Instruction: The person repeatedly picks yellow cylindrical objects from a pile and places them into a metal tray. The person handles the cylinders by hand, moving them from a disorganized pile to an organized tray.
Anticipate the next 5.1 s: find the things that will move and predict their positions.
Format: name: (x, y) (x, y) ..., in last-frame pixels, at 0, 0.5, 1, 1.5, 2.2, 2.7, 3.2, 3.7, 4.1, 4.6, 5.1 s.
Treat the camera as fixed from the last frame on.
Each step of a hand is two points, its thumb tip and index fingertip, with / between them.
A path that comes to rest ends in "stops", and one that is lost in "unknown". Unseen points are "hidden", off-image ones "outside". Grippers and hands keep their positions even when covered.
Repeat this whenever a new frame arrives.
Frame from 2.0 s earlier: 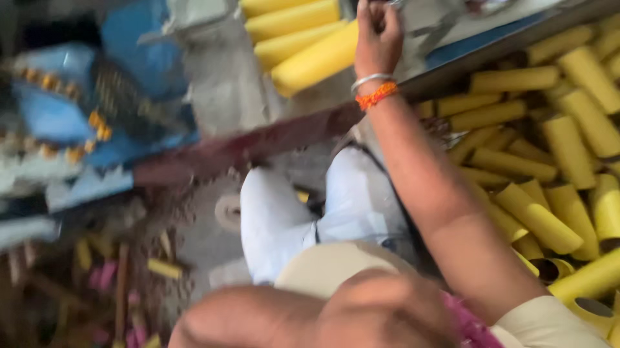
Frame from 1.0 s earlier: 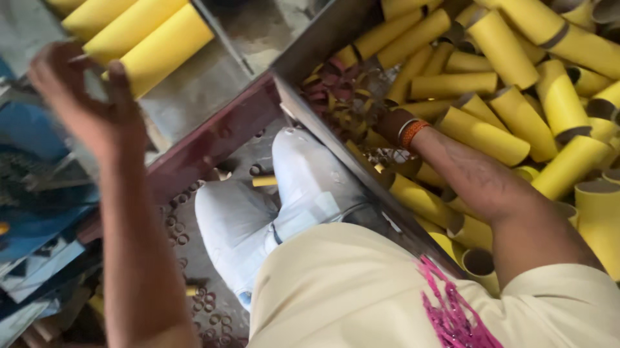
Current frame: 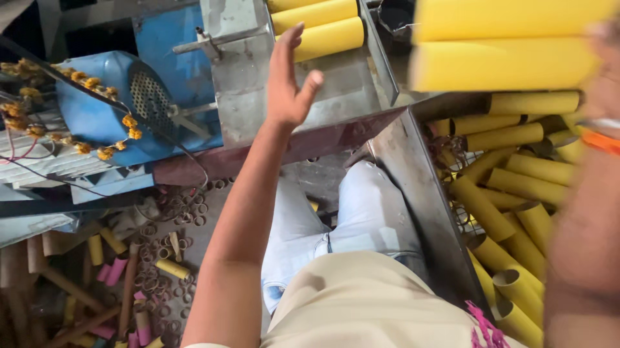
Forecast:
pair of yellow cardboard tubes: (509, 41) (340, 84) (329, 75) (312, 29) stops
pair of yellow cardboard tubes: hidden hidden hidden (521, 182) (497, 82) (347, 73) (332, 77) (317, 59) stops
left hand: (321, 73)/(296, 26) (335, 113)/(322, 76) (324, 98)/(318, 59) (314, 93)/(312, 64) (315, 66)/(299, 39) (340, 107)/(320, 41) (327, 111)/(320, 58) (308, 85)/(303, 52) (307, 83)/(304, 51) (320, 74)/(305, 41) (305, 57)/(300, 37)
right hand: (579, 38)/(590, 17) (433, 79)/(435, 73) (463, 218)/(489, 205) (569, 183)/(587, 171) (566, 78)/(592, 56) (379, 53)/(379, 36) (476, 166)/(484, 158) (539, 190)/(564, 185) (471, 195)/(465, 180) (463, 178)/(468, 177) (582, 51)/(601, 28)

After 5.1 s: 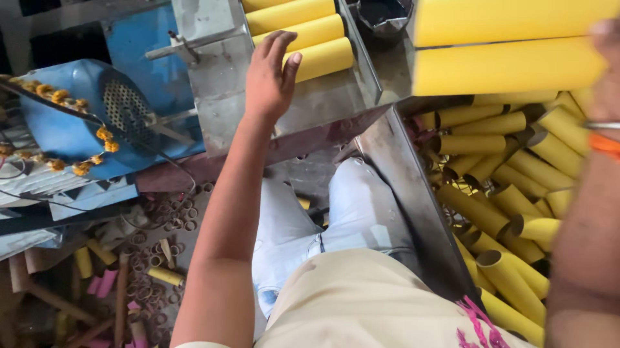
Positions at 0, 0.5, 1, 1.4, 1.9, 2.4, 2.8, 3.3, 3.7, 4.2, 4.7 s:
pair of yellow cardboard tubes: (509, 43) (327, 82) (317, 67) (303, 44) stops
pair of yellow cardboard tubes: hidden hidden hidden hidden hidden (514, 95) (391, 66) (329, 74) (316, 80) (310, 68) (295, 38)
left hand: (298, 55)/(291, 35) (333, 113)/(317, 45) (321, 96)/(307, 39) (320, 89)/(309, 46) (318, 85)/(304, 47) (317, 80)/(296, 42) (306, 66)/(289, 37) (328, 113)/(306, 29) (312, 114)/(303, 54) (304, 98)/(296, 47) (296, 90)/(289, 53)
right hand: (577, 38)/(596, 14) (358, 57)/(358, 51) (491, 150)/(497, 145) (440, 192)/(437, 166) (433, 154)/(434, 143) (574, 87)/(573, 87) (444, 36)/(443, 39) (361, 38)/(366, 45) (426, 42)/(430, 42) (509, 178)/(534, 175) (519, 165)/(563, 159)

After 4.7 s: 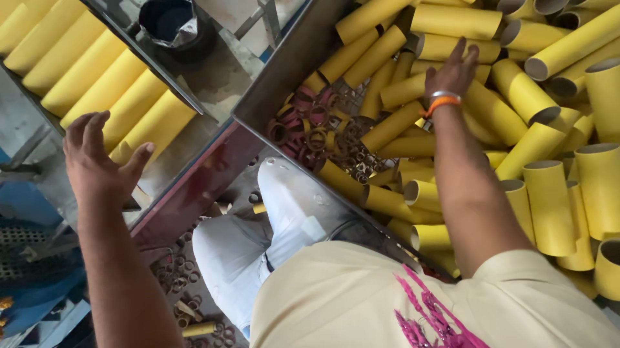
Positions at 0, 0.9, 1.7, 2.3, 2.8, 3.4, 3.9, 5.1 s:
pair of yellow cardboard tubes: hidden (379, 40) (193, 98) (163, 115) (62, 70) stops
pair of yellow cardboard tubes: hidden hidden hidden hidden (335, 119) (353, 57) (252, 45) (148, 131)
left hand: (148, 150)/(107, 125) (151, 147)/(96, 122) (168, 165)/(92, 116) (155, 150)/(115, 119) outside (211, 232)/(202, 202) (110, 167)/(67, 151) (159, 173)/(100, 130)
right hand: (428, 69)/(462, 41) (405, 9)/outside (166, 75)/(153, 66) (367, 82)/(377, 64) (355, 92)/(352, 73) (383, 33)/(374, 7) (265, 1)/outside (363, 97)/(366, 82)

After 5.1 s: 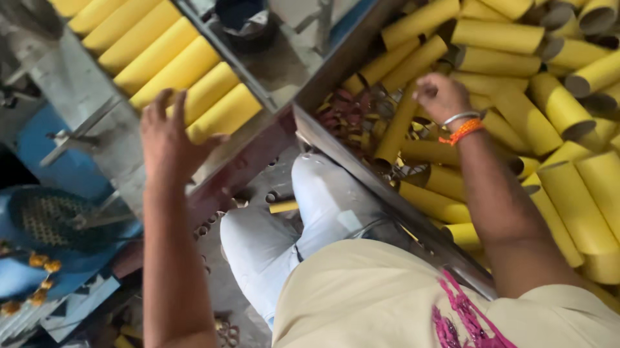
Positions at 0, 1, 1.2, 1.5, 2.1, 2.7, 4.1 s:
pair of yellow cardboard tubes: (213, 103) (182, 77) stops
pair of yellow cardboard tubes: hidden (446, 139) (415, 136) (434, 110) (280, 42) (220, 97) (152, 59)
left hand: (224, 140)/(183, 92) (201, 127)/(170, 96) (205, 121)/(173, 92) (200, 113)/(159, 91) (168, 110)/(138, 88) (222, 135)/(183, 96) (199, 120)/(170, 91)
right hand: (411, 94)/(415, 82) (470, 159)/(466, 158) (447, 148)/(446, 148) (465, 104)/(463, 99) (302, 30)/(298, 17) (335, 44)/(323, 36) (462, 128)/(472, 108)

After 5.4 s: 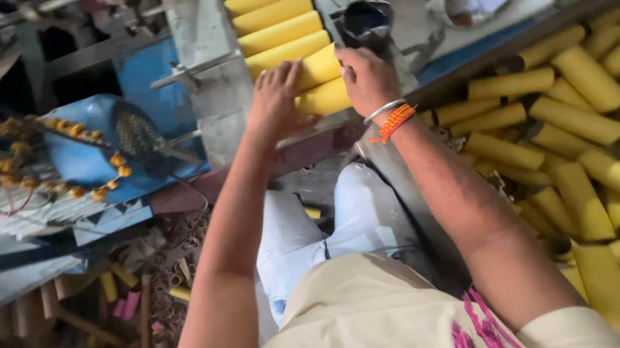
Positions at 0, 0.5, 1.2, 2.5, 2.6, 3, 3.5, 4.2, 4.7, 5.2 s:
pair of yellow cardboard tubes: (315, 85) (288, 88) (244, 7) stops
pair of yellow cardboard tubes: hidden hidden (472, 141) (333, 97) (325, 93) (301, 95) (273, 64) stops
pair of yellow cardboard tubes: hidden hidden hidden hidden hidden hidden hidden hidden (501, 138) (541, 120)
left hand: (319, 119)/(297, 60) (304, 111)/(290, 67) (299, 109)/(287, 68) (307, 118)/(282, 57) (313, 126)/(288, 60) (298, 124)/(287, 79) (457, 185)/(473, 147) (439, 191)/(454, 157) (443, 187)/(452, 151) (488, 169)/(493, 109)
right hand: (345, 66)/(338, 56) (518, 163)/(536, 156) (518, 126)/(521, 122) (371, 71)/(369, 51) (358, 69)/(356, 49) (385, 93)/(388, 86) (501, 184)/(514, 177) (616, 189)/outside (532, 149)/(551, 137) (601, 126)/(619, 115)

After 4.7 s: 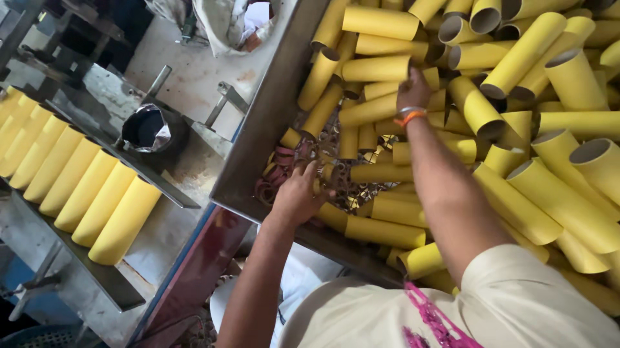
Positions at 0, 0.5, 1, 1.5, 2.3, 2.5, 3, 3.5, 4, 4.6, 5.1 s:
pair of yellow cardboard tubes: (375, 89) (348, 100) (157, 192) (149, 227) (113, 207) stops
pair of yellow cardboard tubes: hidden hidden hidden hidden hidden (336, 92) (342, 126) (301, 132) (131, 265) (117, 256) (112, 247)
left hand: (333, 193)/(318, 158) (327, 183)/(284, 141) (186, 232)/(103, 207) (197, 223)/(141, 200) (315, 183)/(305, 164) (314, 175)/(307, 162) (315, 173)/(305, 156) (274, 237)/(237, 198) (193, 267)/(101, 253) (174, 244)/(114, 220) (271, 216)/(242, 178)
right hand: (401, 85)/(406, 65) (394, 75)/(399, 56) (148, 176)/(135, 167) (310, 151)/(311, 143) (355, 110)/(356, 93) (364, 83)/(361, 71) (371, 114)/(368, 105) (347, 96)/(344, 77) (184, 188)/(165, 171) (152, 208)/(141, 197) (335, 203)/(332, 188)

